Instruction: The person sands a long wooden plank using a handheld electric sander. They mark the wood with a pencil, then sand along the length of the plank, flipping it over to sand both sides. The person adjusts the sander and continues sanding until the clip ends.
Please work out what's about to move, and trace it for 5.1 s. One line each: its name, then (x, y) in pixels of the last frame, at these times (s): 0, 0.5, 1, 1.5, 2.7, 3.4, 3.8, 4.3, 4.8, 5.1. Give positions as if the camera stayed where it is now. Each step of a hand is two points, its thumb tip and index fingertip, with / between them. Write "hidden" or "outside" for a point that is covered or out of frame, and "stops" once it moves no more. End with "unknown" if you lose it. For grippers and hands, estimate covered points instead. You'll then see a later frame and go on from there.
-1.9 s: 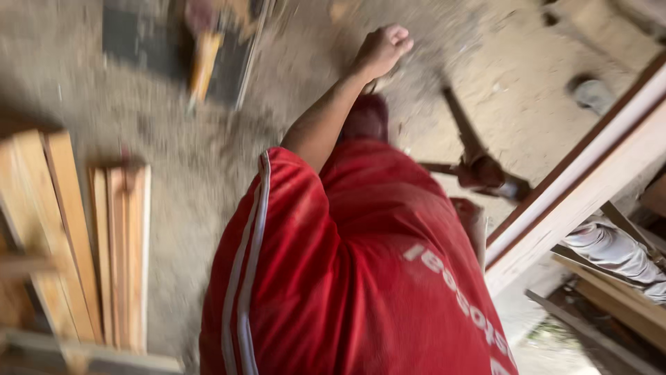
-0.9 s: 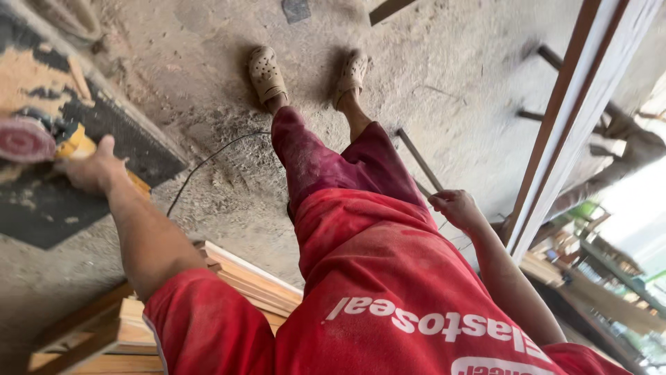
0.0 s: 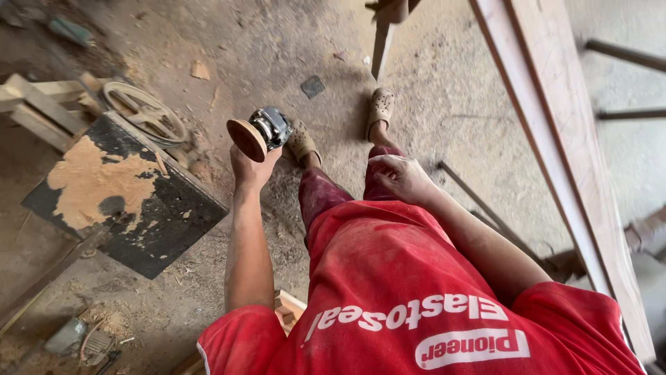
yellow and black electric disc sander: (262, 135) (315, 96) (418, 33) outside outside outside outside outside outside outside
left hand: (280, 147)/(259, 131) (354, 107)/(328, 85) (471, 63)/outside outside outside outside outside outside outside outside
right hand: (378, 175)/(372, 162) (430, 95)/(412, 69) (448, 87)/(413, 42) outside outside outside outside outside outside outside

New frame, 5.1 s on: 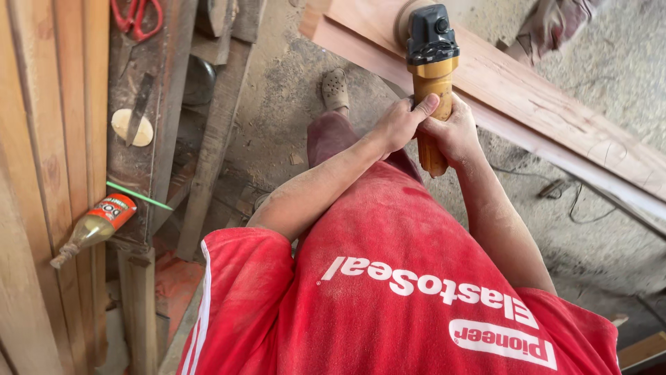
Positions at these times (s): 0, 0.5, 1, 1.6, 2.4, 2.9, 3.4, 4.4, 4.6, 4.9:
yellow and black electric disc sander: (433, 81) (486, 125) (382, 70) (367, 60) (499, 157) (462, 124) (538, 168) (590, 200) (568, 163) (570, 158)
left hand: (436, 93)/(438, 105) (485, 142)/(452, 131) (382, 90)/(394, 102) (367, 79)/(383, 90) (499, 174)/(474, 176) (416, 95)/(400, 84) (395, 30)/outside (438, 67)/outside (437, 67)/outside (436, 66)/outside
right hand: (417, 113)/(420, 98) (463, 151)/(464, 137) (374, 109)/(376, 94) (364, 101)/(371, 79) (484, 179)/(488, 165) (440, 151)/(450, 134) (514, 179)/(515, 172) (580, 200)/(574, 194) (548, 178)/(546, 167) (551, 175)/(547, 162)

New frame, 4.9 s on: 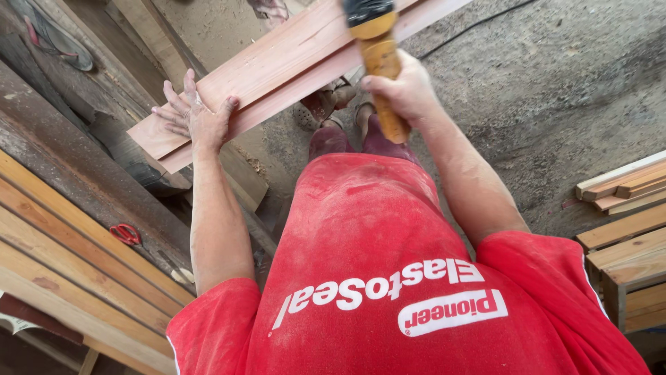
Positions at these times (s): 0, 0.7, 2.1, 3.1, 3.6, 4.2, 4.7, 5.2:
yellow and black electric disc sander: (376, 43) (402, 55) (331, 101) (188, 169) (214, 157) (291, 125) (291, 119) (166, 163)
left hand: (240, 100)/(190, 72) (241, 101)/(189, 74) (222, 103)/(193, 99) (178, 167)/(177, 156) (166, 155)/(168, 154) (168, 145)/(143, 141) (158, 150)/(153, 148) (162, 181)/(159, 173)
right hand: (367, 82)/(375, 62) (400, 90)/(405, 68) (328, 135)/(332, 118) (202, 195)/(203, 177) (225, 188)/(225, 168) (288, 155)/(298, 133) (288, 150)/(298, 133) (184, 190)/(183, 170)

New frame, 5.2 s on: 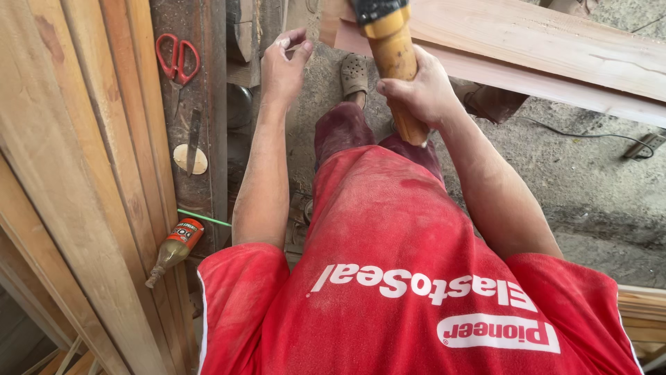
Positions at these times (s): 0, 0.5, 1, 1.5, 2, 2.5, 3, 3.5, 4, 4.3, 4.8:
yellow and black electric disc sander: (389, 42) (471, 55) (557, 86) (617, 119) (569, 89) outside outside outside outside outside outside
left hand: (306, 45)/(302, 31) (384, 32)/outside (424, 51)/outside (441, 31)/outside (437, 36)/outside (437, 26)/outside (499, 36)/outside (508, 51)/outside stops
right hand: (380, 88)/(388, 64) (449, 92)/(458, 75) (529, 110)/(534, 97) (602, 123)/(602, 112) (544, 116)/(548, 101) outside outside outside/(664, 143) outside outside/(665, 154) outside

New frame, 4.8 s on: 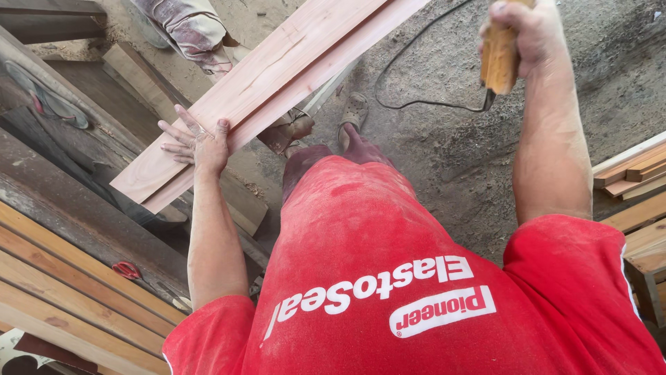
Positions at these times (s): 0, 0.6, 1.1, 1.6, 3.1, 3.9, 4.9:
yellow and black electric disc sander: (506, 17) (381, 42) outside (413, 9) (447, 11) (305, 94) (197, 185)
left hand: (228, 120)/(177, 108) (228, 121)/(177, 109) (227, 120)/(177, 108) (227, 122)/(177, 110) (226, 123)/(174, 111) (191, 173)/(165, 169) (196, 207)/(190, 200)
right hand: (496, 13)/outside (382, 83)/(383, 59) outside (412, 48)/(412, 22) (439, 47)/(439, 27) (306, 127)/(314, 114) (210, 212)/(213, 192)

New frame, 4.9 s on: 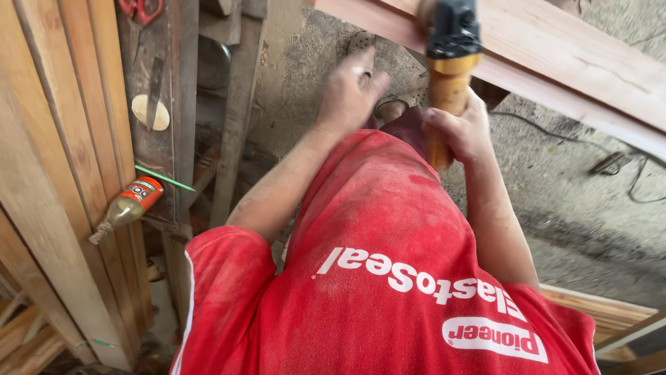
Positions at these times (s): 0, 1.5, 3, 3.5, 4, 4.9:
yellow and black electric disc sander: (450, 75) (406, 13) (528, 111) (540, 91) (646, 148) outside
left hand: (381, 75)/(364, 50) (401, 31)/(413, 61) outside outside (514, 60)/outside (566, 53)/(569, 2)
right hand: (429, 114)/(437, 94) (393, 58)/(399, 29) (499, 130)/(503, 117) (512, 118)/(521, 102) (613, 169)/(614, 156) outside

